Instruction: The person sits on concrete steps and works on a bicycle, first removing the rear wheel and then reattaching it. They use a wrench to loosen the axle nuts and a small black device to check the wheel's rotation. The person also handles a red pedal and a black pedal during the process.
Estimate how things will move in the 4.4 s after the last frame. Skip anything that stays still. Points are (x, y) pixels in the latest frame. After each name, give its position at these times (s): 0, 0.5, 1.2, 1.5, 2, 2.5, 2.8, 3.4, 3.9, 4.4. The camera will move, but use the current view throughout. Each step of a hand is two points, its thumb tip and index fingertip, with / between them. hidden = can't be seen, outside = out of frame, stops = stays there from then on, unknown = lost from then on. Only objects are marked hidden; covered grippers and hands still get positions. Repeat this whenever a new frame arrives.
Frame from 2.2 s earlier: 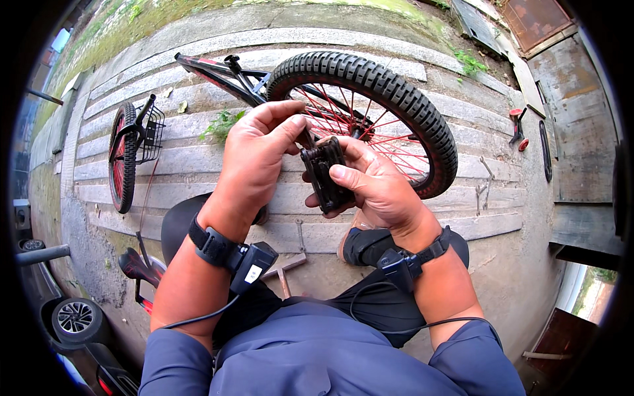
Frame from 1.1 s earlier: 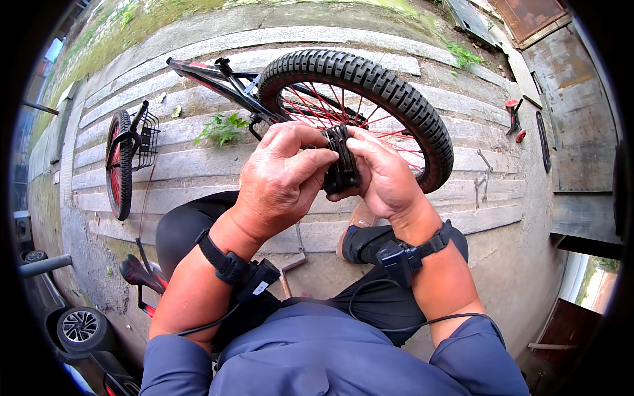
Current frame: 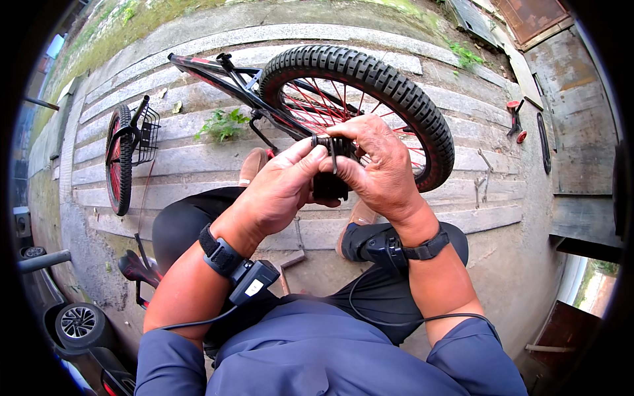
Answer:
black folding multi-tool: (332, 168) (313, 160) (290, 184) (295, 180) (301, 167) (304, 164) (304, 164) (306, 162) (304, 165) (301, 171)
black and red bicycle frame with rear wheel: (337, 103) (335, 114) (327, 114) stops
left hand: (320, 146)/(341, 145) (326, 167)/(324, 153) (298, 186)/(286, 177) (302, 186)/(286, 172) (305, 177)/(292, 157) (308, 176)/(295, 153) (307, 175)/(295, 153) (300, 170)/(297, 149) (313, 167)/(301, 161) (302, 158)/(308, 165)
right hand: (327, 161)/(337, 136) (399, 99)/(416, 87) (387, 99)/(415, 84) (403, 95)/(425, 89) (416, 90)/(432, 83) stops

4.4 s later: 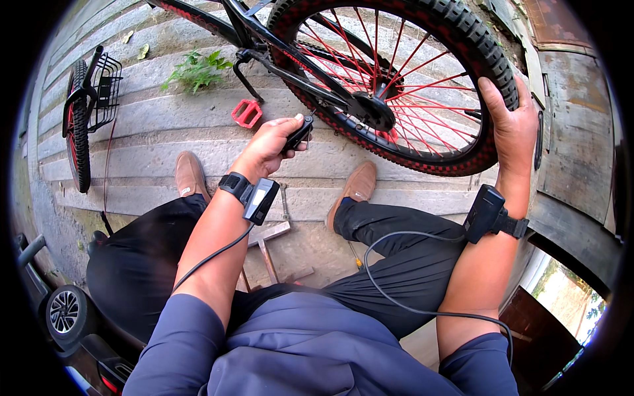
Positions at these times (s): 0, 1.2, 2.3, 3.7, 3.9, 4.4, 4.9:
left hand: (302, 118)/(307, 127) (294, 117)/(294, 122) (305, 138)/(286, 113) (301, 121)/(289, 115) (291, 114)/(301, 126) (311, 144)/(298, 114) (299, 125)/(303, 124)

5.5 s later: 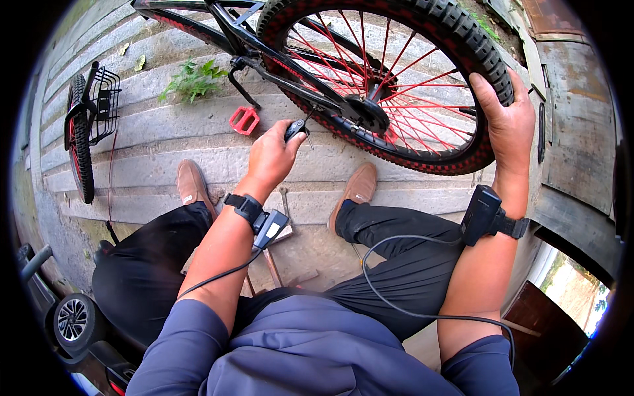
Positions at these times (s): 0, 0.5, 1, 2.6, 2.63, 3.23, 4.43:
left hand: (299, 134)/(289, 124) (300, 136)/(284, 120) (298, 133)/(292, 129) (304, 136)/(289, 134) stops
right hand: (472, 76)/(488, 70) (470, 76)/(488, 70) (470, 76)/(488, 68) (343, 144)/(334, 141) (342, 141)/(333, 138) (328, 107)/(318, 110) (321, 101)/(308, 111)

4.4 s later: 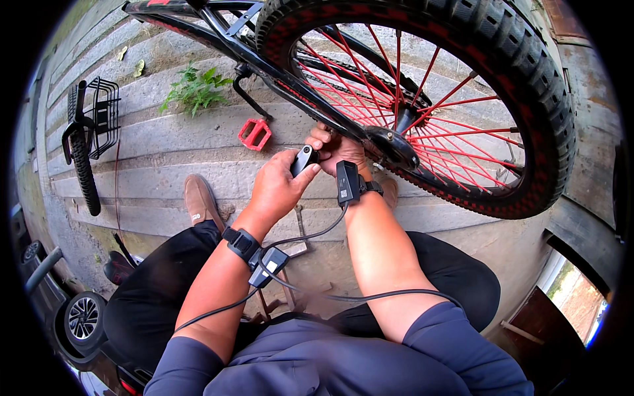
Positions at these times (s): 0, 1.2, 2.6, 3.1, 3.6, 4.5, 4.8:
black folding multi-tool: (302, 160) (307, 165) (303, 163) (302, 164) (300, 165) (305, 175) (307, 173)
left hand: (315, 168)/(300, 156) (315, 182)/(298, 143) (311, 167)/(301, 155) (310, 172)/(295, 152) (311, 170)/(299, 161) (299, 157)/(314, 166) (302, 155)/(314, 165)
right hand: (340, 116)/(326, 126) (342, 116)/(324, 125) (338, 116)/(324, 125) (341, 113)/(324, 125) (340, 114)/(323, 126) (341, 122)/(323, 131) (340, 177)/(340, 182)

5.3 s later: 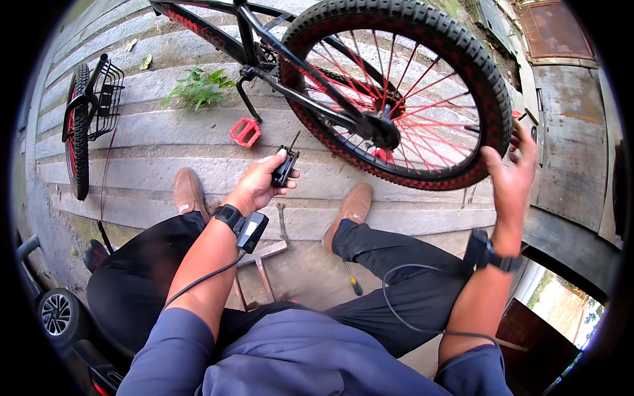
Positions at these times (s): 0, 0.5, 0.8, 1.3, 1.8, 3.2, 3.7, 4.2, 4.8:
black folding multi-tool: (284, 167) (268, 180) (253, 181) (268, 180) (267, 192) hidden (282, 185) stops
black and red bicycle frame with rear wheel: (365, 93) (368, 101) (350, 126) (351, 122) (345, 122) (304, 108) (326, 111) (349, 112) (383, 114)
left hand: (281, 151)/(289, 162) (275, 174)/(273, 181) (260, 188)/(252, 187) (284, 192)/(272, 190) (283, 184)/(291, 191) (300, 74)/(266, 74) (320, 72)/(324, 71) (362, 90)/(344, 59) (387, 89)/(361, 58)
right hand: (486, 147)/(517, 122) (477, 106)/(470, 114) (441, 98)/(443, 107) (448, 111)/(443, 124) (440, 112)/(433, 124) (340, 178)/(330, 184) (367, 175)/(365, 155) (339, 246)/(358, 163) (398, 218)/(395, 157)

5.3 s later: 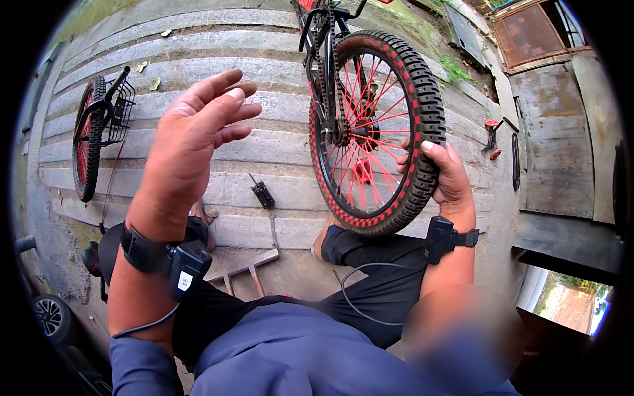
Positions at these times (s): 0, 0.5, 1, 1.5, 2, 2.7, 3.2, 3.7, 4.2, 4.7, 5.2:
black and red bicycle frame with rear wheel: (361, 117) (363, 118) (362, 123) (362, 126) (353, 134) (366, 145) (356, 127) (358, 132) (357, 134) (359, 119) (356, 114)
left hand: (239, 86)/(240, 76) (229, 94)/(234, 79) (211, 99)/(225, 78) (205, 97)/(220, 79) (204, 97)/(220, 79) (259, 200)/(255, 194) (270, 219)/(267, 217) (270, 231)/(273, 227) (264, 232)/(265, 229) (261, 228)/(261, 224) (267, 234)/(265, 229)
right hand: (427, 142)/(409, 139) (430, 131)/(431, 130) (421, 130)/(422, 128) (416, 128)/(418, 125) (408, 126)/(408, 123) (401, 121)/(403, 121) (420, 136)/(419, 133) (447, 152)/(448, 153) (443, 153)/(452, 154) (422, 141)/(435, 150) (418, 132)/(428, 146)

